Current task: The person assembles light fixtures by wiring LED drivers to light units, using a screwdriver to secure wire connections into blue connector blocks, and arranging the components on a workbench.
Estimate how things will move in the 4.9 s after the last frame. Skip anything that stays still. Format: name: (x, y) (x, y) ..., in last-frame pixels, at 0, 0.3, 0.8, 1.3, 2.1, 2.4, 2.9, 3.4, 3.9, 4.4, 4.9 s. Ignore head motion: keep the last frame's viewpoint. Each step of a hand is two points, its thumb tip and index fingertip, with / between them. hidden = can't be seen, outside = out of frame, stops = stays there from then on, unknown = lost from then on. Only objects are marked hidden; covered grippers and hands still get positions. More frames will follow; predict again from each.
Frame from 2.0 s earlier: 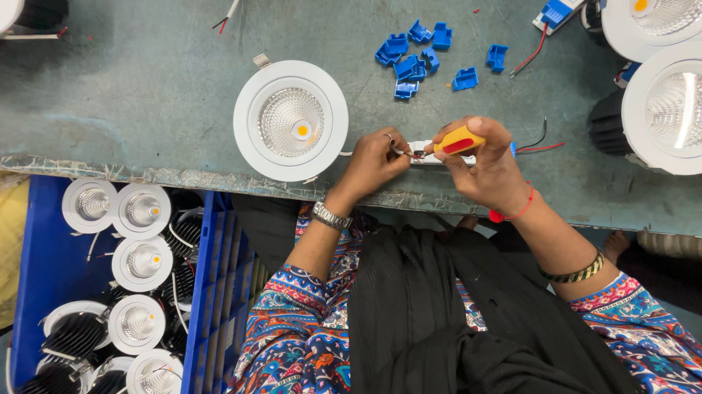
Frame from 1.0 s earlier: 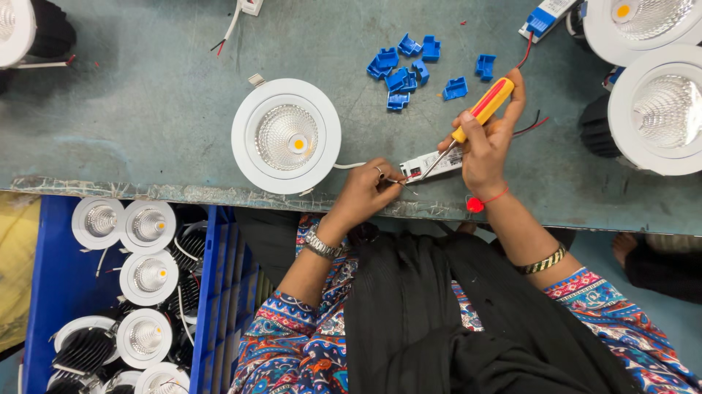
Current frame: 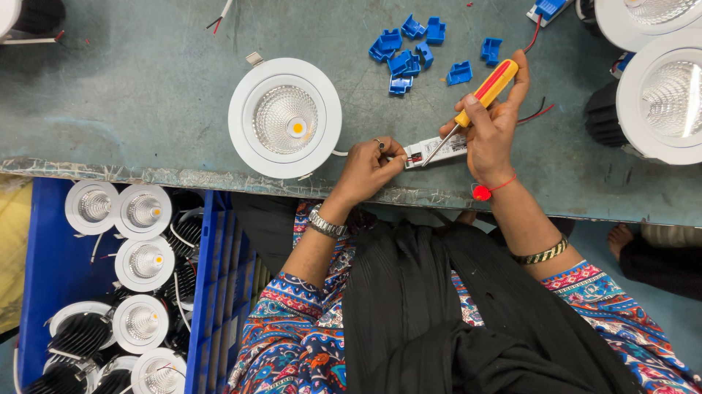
yellow and red screwdriver: (474, 105) (475, 106) (478, 103) (452, 136) (443, 141) (448, 122) (509, 32) (507, 44) (505, 59) stops
white LED driver with blue ends: (450, 147) (450, 147) (450, 147) (450, 147) (450, 147) (450, 147) (450, 142) (455, 148) (451, 152) (466, 146) (466, 148)
small blue terminal cap: (435, 31) (435, 31) (435, 31) (435, 31) (435, 31) (435, 31) (435, 31) (435, 31) (427, 114) (421, 149) (427, 152)
left hand: (403, 158)/(401, 158) (402, 159)/(400, 158) (404, 159)/(402, 157) (405, 161)/(401, 159) (405, 160)/(402, 158) (406, 158)/(401, 157) (425, 166)/(416, 141) (428, 172)/(419, 142) (418, 163)/(413, 153) (412, 161)/(411, 156) (412, 160)/(412, 156)
right hand: (469, 98)/(518, 54) (470, 97)/(518, 56) (476, 98)/(528, 60) (428, 147)/(472, 113) (421, 153)/(457, 120) (427, 134)/(467, 90) (504, 46)/(518, 13) (441, 39)/(434, 14) (430, 124)/(428, 105) (423, 161)/(423, 146) (431, 163)/(425, 148)

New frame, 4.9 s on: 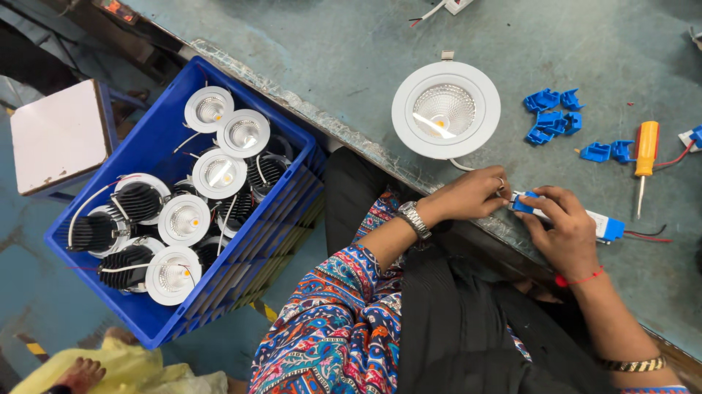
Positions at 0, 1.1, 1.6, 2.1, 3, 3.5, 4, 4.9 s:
white round downlight: (445, 109) (445, 109) (445, 109) (445, 109) (445, 109) (466, 111) (619, 4) outside
white LED driver with blue ends: (568, 217) (572, 220) (571, 217) (573, 206) (576, 213) (588, 229) outside (655, 174)
small blue terminal cap: (525, 202) (519, 209) (522, 205) (523, 198) (519, 202) (537, 211) (692, 119) (663, 135)
left hand: (503, 204)/(504, 200) (504, 209)/(505, 202) (496, 211)/(505, 195) (499, 208)/(505, 193) (496, 211)/(505, 200) (443, 161)/(441, 126) (667, 8)/(631, 6) (131, 25)/(145, 32)
right hand: (521, 214)/(524, 198) (530, 218)/(533, 216) (523, 216)/(524, 199) (524, 212)/(524, 188) (510, 219)/(518, 196) (512, 221)/(538, 193) (659, 131)/outside (587, 153)/(625, 120)

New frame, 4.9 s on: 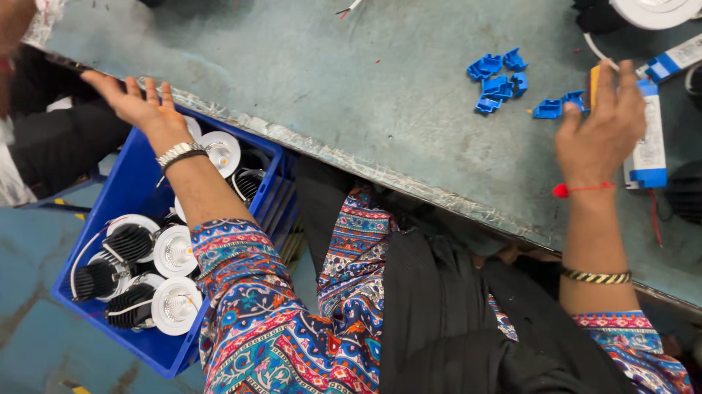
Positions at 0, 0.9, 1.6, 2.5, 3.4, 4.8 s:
white LED driver with blue ends: (643, 129) (674, 192) stops
small blue terminal cap: (645, 88) (653, 118) stops
small green screwdriver: hidden (234, 44) (516, 153) (499, 166) (505, 228) (510, 267)
slim white LED driver with blue ends: hidden hidden hidden (431, 102) (446, 157) (451, 210)
ribbed blue terminal cover: hidden hidden hidden (451, 140) (466, 189) (474, 238)
left hand: (99, 73)/(115, 75) (267, 48)/(275, 26) outside (438, 63)/(454, 64) (445, 122)/(461, 133) (467, 258)/(472, 221)
right hand: (572, 118)/(605, 78) (499, 152)/(504, 123) (502, 151)/(512, 134) (492, 168)/(499, 142) (499, 233)/(499, 212) (506, 269)/(499, 252)

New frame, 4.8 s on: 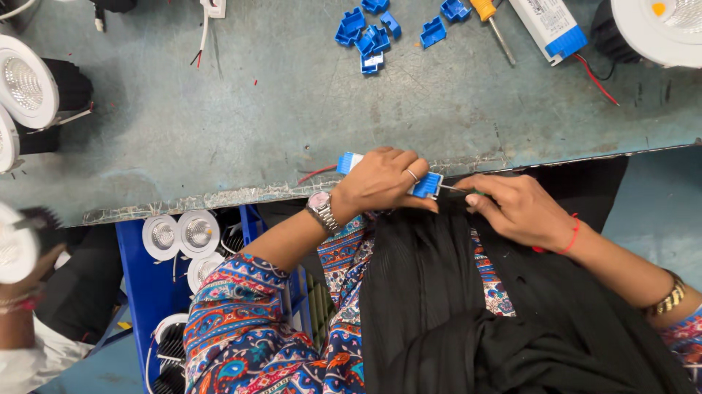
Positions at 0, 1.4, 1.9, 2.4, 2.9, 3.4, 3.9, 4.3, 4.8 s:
small green screwdriver: (474, 194) (467, 198) (465, 196) (464, 195) (495, 175) (490, 157) (450, 177) (454, 165) (461, 147)
slim white LED driver with blue ends: (389, 175) (389, 176) (390, 173) (390, 170) (392, 161) (380, 169) (388, 170) (392, 167) (388, 151)
ribbed blue terminal cover: (428, 185) (427, 192) (426, 187) (423, 183) (394, 159) (377, 167) (387, 168) (395, 166) (408, 144)
left hand: (432, 208)/(416, 170) (439, 217)/(421, 178) (439, 215)/(423, 173) (438, 212)/(422, 171) (426, 199)/(409, 155) (410, 199)/(388, 153) (419, 198)/(395, 153) (427, 195)/(401, 153) (437, 161)/(410, 135)
right hand: (470, 198)/(455, 185) (464, 203)/(456, 193) (458, 199)/(445, 190) (453, 197)/(441, 188) (503, 201)/(495, 167) (501, 179)/(487, 150) (458, 197)/(447, 172) (466, 185)/(455, 173) (464, 169)/(454, 148)

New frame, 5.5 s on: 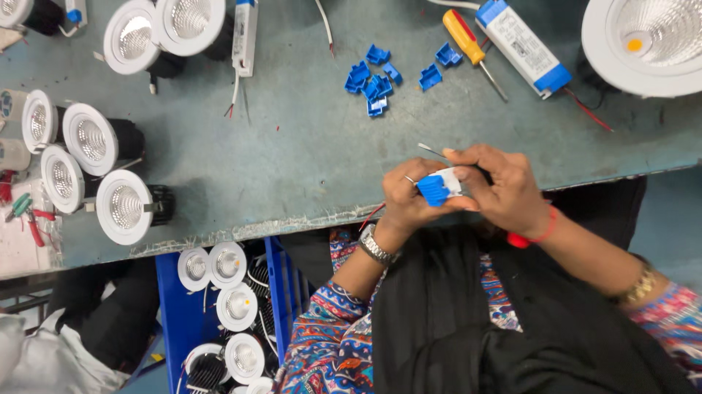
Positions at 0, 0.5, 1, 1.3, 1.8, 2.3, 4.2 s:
small green screwdriver: (463, 164) (483, 169) (473, 147) (471, 150) (472, 153) (471, 151) (485, 135)
slim white LED driver with blue ends: (430, 188) (377, 165) (379, 158) stops
ribbed blue terminal cover: (432, 190) (413, 169) (361, 121) (367, 100) (260, 13) hidden hidden
left hand: (473, 205)/(442, 173) (435, 182)/(413, 147) (379, 118)/(372, 116) (370, 111)/(362, 89) (258, 39)/(256, 7) (291, 94)/(297, 79) outside
right hand: (458, 166)/(454, 153) (473, 173)/(468, 157) (462, 151)/(459, 138) (461, 154)/(457, 141) (461, 156)/(459, 142) (460, 156)/(457, 141) (475, 137)/(471, 127)

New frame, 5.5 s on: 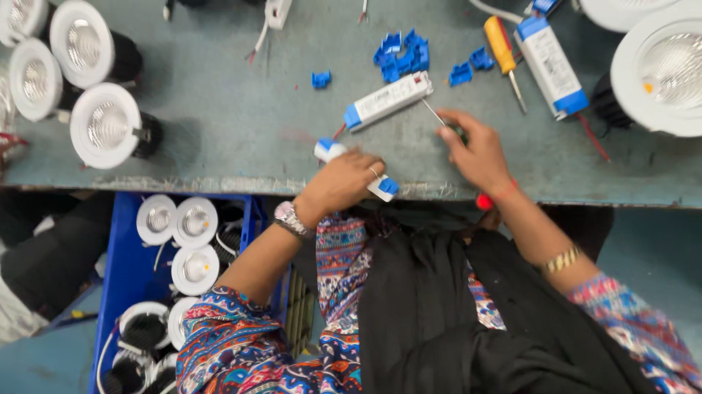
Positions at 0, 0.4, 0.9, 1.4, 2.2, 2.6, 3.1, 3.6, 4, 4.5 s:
small green screwdriver: (452, 129) (501, 188) (477, 90) (499, 189) (479, 176) (476, 174) (473, 181) (478, 174) (472, 170) (503, 143)
slim white LED driver with blue ends: (356, 171) (399, 170) (403, 176) (404, 167) (405, 163) (402, 167) (403, 164) (404, 161) (407, 160) (387, 146)
ribbed blue terminal cover: (388, 187) (437, 175) (439, 186) (439, 174) (435, 168) (444, 166) (438, 167) (436, 166) (431, 164) (431, 141)
left hand: (375, 190)/(378, 170) (448, 188)/(426, 162) (448, 199)/(436, 167) (459, 190)/(433, 165) (458, 181)/(435, 162) (460, 174)/(435, 160) (458, 180)/(435, 158) (458, 179)/(436, 155) (455, 179)/(436, 156) (458, 160)/(432, 128)
right hand: (444, 133)/(441, 115) (494, 194)/(489, 174) (460, 93)/(457, 80) (497, 196)/(484, 177) (480, 187)/(465, 164) (477, 186)/(467, 164) (465, 186)/(464, 175) (473, 185)/(468, 169) (467, 176)/(461, 163) (496, 154)/(490, 138)

